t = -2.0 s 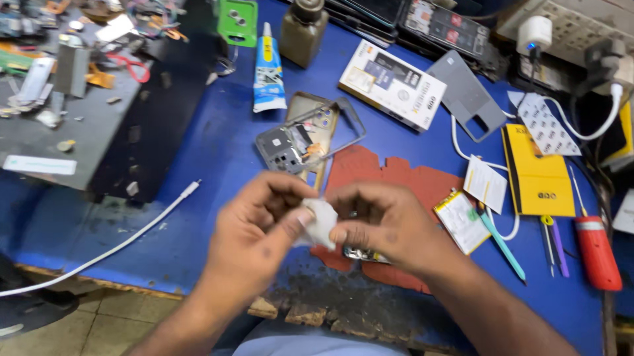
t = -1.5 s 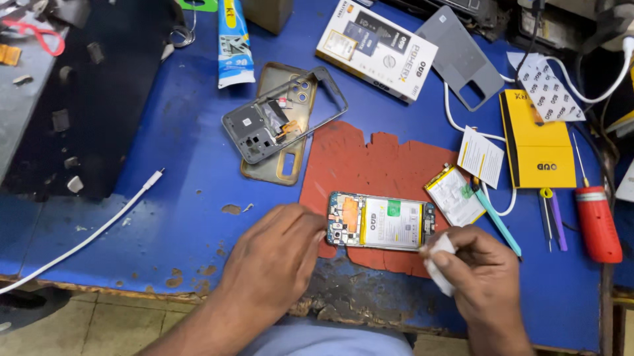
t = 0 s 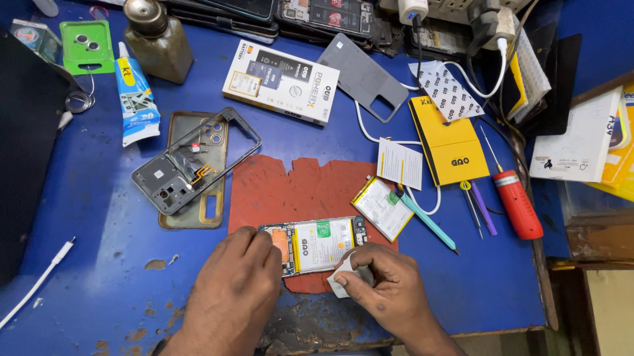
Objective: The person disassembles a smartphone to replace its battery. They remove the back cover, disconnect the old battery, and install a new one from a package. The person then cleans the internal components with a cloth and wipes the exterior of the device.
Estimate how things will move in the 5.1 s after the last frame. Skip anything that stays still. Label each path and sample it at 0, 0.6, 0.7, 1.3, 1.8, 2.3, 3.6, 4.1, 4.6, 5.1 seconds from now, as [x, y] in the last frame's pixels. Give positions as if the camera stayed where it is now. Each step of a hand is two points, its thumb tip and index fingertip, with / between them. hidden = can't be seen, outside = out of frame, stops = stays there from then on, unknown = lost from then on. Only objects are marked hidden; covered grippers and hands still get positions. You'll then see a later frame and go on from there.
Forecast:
white cleaning cloth: [342, 277] [341, 276] [341, 276] [342, 274] [343, 275] [343, 276] [302, 252] [291, 251] [290, 252] [286, 252]
left hand: [264, 283]/[268, 259] [272, 282]/[274, 257] [273, 281]/[273, 255] [259, 284]/[268, 262] [262, 275]/[263, 247] [268, 261]/[267, 229] [276, 288]/[273, 257] stops
right hand: [340, 276]/[350, 274] [340, 277]/[351, 275] [340, 277]/[350, 275] [341, 273]/[348, 270] [342, 275]/[349, 272] [342, 275]/[350, 273] [315, 261]/[310, 249] [301, 261]/[295, 246] stops

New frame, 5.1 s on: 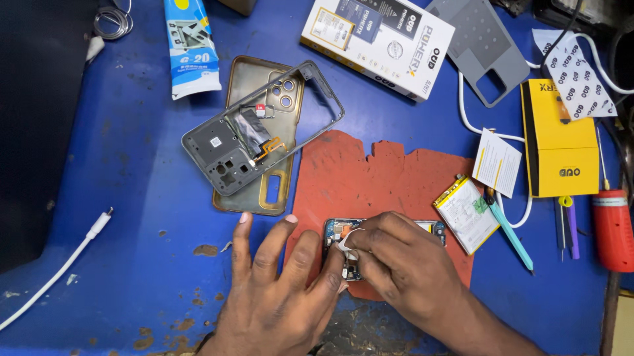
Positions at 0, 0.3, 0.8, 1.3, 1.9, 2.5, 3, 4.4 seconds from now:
white cleaning cloth: [346, 244] [345, 245] [348, 246] [360, 244] [401, 319] [353, 336] [346, 304] [368, 319]
metal tweezers: [561, 230] [561, 230] [561, 230] [561, 230] [561, 230] [561, 230] [536, 220] [401, 308]
left hand: [338, 285]/[333, 251] [338, 286]/[333, 253] [338, 286]/[333, 252] [336, 287]/[333, 251] [333, 312]/[331, 294] [326, 328]/[353, 312] [338, 295]/[345, 277] [379, 319]/[379, 305]
right hand: [357, 256]/[353, 240] [358, 257]/[352, 240] [359, 257]/[353, 240] [377, 250]/[372, 239] [406, 323]/[406, 314] [454, 315]/[462, 303] [540, 242]/[556, 237] [415, 312]/[415, 295]

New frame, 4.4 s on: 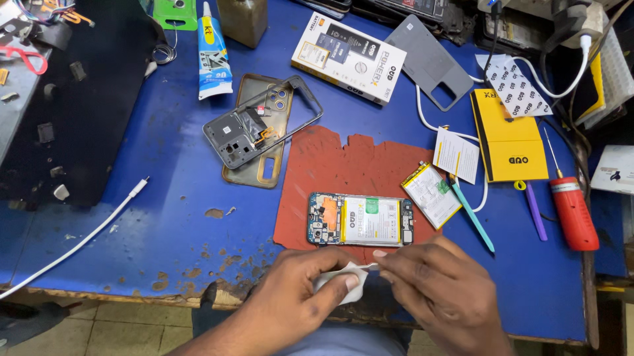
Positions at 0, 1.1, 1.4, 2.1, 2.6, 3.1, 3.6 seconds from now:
white cleaning cloth: [347, 281] [370, 317] [378, 330] [345, 316] [323, 302] [310, 283] [304, 291]
metal tweezers: [372, 266] hidden hidden [396, 300] [352, 297] [362, 274] [342, 287]

